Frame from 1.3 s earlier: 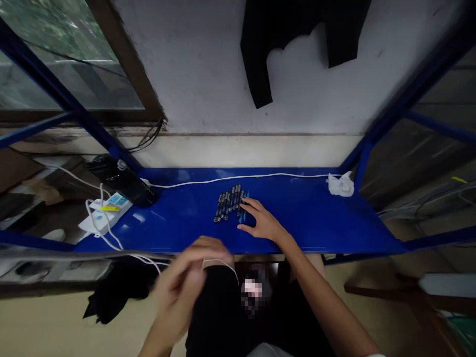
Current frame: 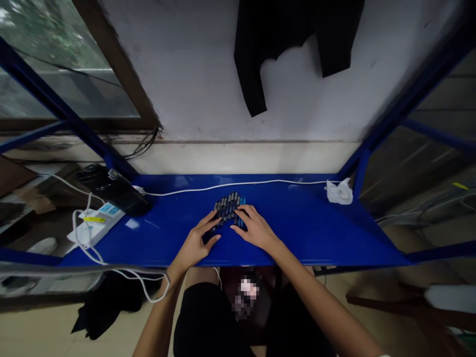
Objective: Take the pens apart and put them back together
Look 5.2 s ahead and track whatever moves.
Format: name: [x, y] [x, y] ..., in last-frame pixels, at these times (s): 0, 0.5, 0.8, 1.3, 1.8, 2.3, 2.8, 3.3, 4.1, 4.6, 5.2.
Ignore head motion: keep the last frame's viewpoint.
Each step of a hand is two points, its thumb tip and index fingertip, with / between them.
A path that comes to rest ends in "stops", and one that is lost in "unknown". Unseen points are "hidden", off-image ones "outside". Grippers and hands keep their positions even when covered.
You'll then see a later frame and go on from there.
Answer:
black and clear gel pen: [214, 217] [214, 217] [214, 217] [214, 217] [214, 217] [218, 214] [207, 216] [233, 225] [245, 218] [244, 222] [244, 224]
left hand: [221, 234]/[222, 218] [218, 231]/[217, 216] [217, 228]/[215, 214] [211, 222]/[211, 213] [211, 223]/[210, 215] [217, 218]/[214, 224] [207, 219]/[207, 228] [228, 225]/[231, 222] [247, 219]/[250, 211] [235, 215]/[239, 214] [236, 217]/[238, 217]
right hand: [232, 226]/[233, 211] [244, 248]/[239, 236] [250, 308]/[254, 273] [252, 313]/[246, 282] [258, 314]/[249, 283] [272, 281]/[265, 274] [269, 234]/[268, 236] [256, 228]/[256, 229] [258, 226]/[252, 227] [254, 228]/[251, 235] [255, 228]/[251, 236]

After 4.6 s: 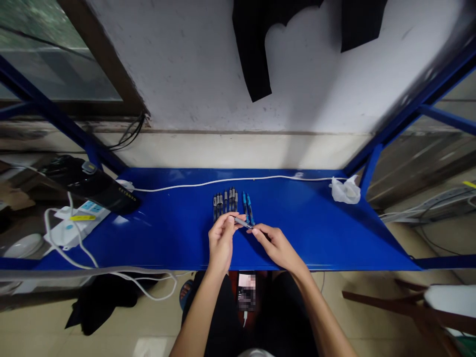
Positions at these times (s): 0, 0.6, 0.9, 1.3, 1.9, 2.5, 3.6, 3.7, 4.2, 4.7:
left hand: [232, 216]/[237, 214] [233, 218]/[236, 218] [233, 219]/[236, 218] [236, 221]/[234, 218] [247, 225]/[243, 224] [248, 227]/[244, 216] [250, 227]/[246, 224] [250, 227]/[246, 224] [250, 227]/[244, 225] [243, 223]/[239, 224]

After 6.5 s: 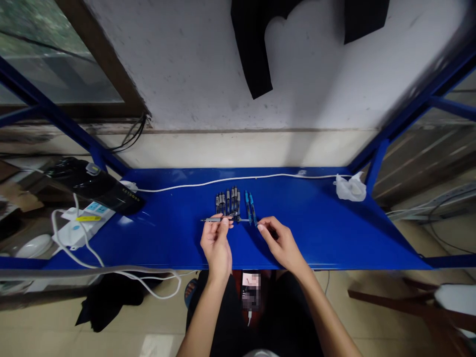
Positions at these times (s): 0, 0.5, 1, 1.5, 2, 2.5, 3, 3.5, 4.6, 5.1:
black and clear gel pen: [222, 220] [231, 221] [246, 226] [245, 227] [242, 226] stops
left hand: [228, 219]/[223, 216] [237, 221]/[231, 216] [256, 228]/[253, 226] [256, 229]/[254, 228] [251, 226]/[249, 225] [249, 225]/[247, 222] stops

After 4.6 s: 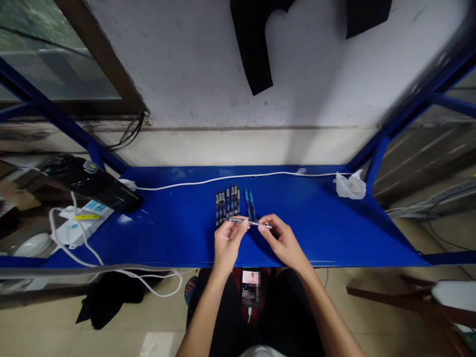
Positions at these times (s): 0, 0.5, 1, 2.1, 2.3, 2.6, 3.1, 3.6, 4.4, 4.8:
left hand: [247, 220]/[247, 219] [247, 221]/[247, 220] [250, 223]/[249, 221] [251, 223]/[250, 222] [251, 223]/[250, 222] [253, 226]/[252, 224] [256, 229]/[258, 227] [256, 229]/[258, 226] [255, 228]/[256, 225] [258, 219]/[259, 216]
right hand: [259, 227]/[259, 227] [258, 228]/[258, 229] [259, 227]/[259, 226] [259, 227]/[261, 237] [257, 229]/[259, 233] [260, 227]/[259, 237] [259, 229]/[259, 239] [260, 228]/[261, 241] [259, 230]/[261, 238] [261, 221]/[263, 223]

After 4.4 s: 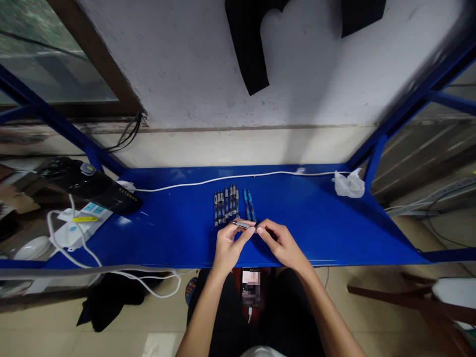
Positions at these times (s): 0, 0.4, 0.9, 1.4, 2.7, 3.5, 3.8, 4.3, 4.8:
black and clear gel pen: [245, 225] [247, 215] [242, 169] stops
left hand: [254, 228]/[255, 225] [256, 219]/[257, 216] [251, 171]/[252, 169] [249, 173]/[249, 168] [247, 175]/[247, 173] stops
right hand: [258, 229]/[259, 238] [259, 221]/[261, 223] [250, 173]/[252, 176] [247, 180]/[249, 179] stops

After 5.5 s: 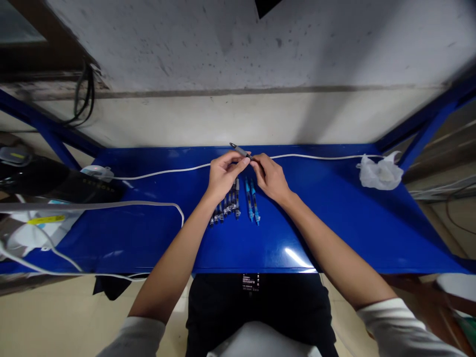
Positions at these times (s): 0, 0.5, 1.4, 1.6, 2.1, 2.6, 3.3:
left hand: [250, 159]/[249, 160] [249, 159]/[249, 157] [249, 159]/[250, 157] [245, 155]/[245, 155] [242, 154]/[243, 154] [240, 152]/[239, 158] [239, 152]/[239, 159]
right hand: [252, 166]/[248, 163] [250, 167]/[246, 165] [257, 155]/[254, 170] [253, 160]/[254, 167] stops

